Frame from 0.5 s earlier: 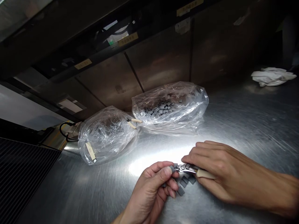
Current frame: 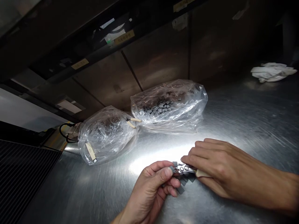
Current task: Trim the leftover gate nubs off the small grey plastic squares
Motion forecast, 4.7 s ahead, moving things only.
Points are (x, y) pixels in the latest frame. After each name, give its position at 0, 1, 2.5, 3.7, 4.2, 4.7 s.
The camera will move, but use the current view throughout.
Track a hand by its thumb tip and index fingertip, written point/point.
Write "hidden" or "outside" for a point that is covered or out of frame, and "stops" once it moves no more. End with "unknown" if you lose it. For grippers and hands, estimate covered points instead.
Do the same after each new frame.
left hand: (175, 169)/(173, 165) (176, 169)/(173, 167) (169, 159)/(170, 170) stops
right hand: (196, 170)/(190, 173) (195, 168)/(187, 171) (194, 163)/(182, 161) (196, 162)/(183, 161) (194, 162)/(182, 160) (190, 163)/(181, 161)

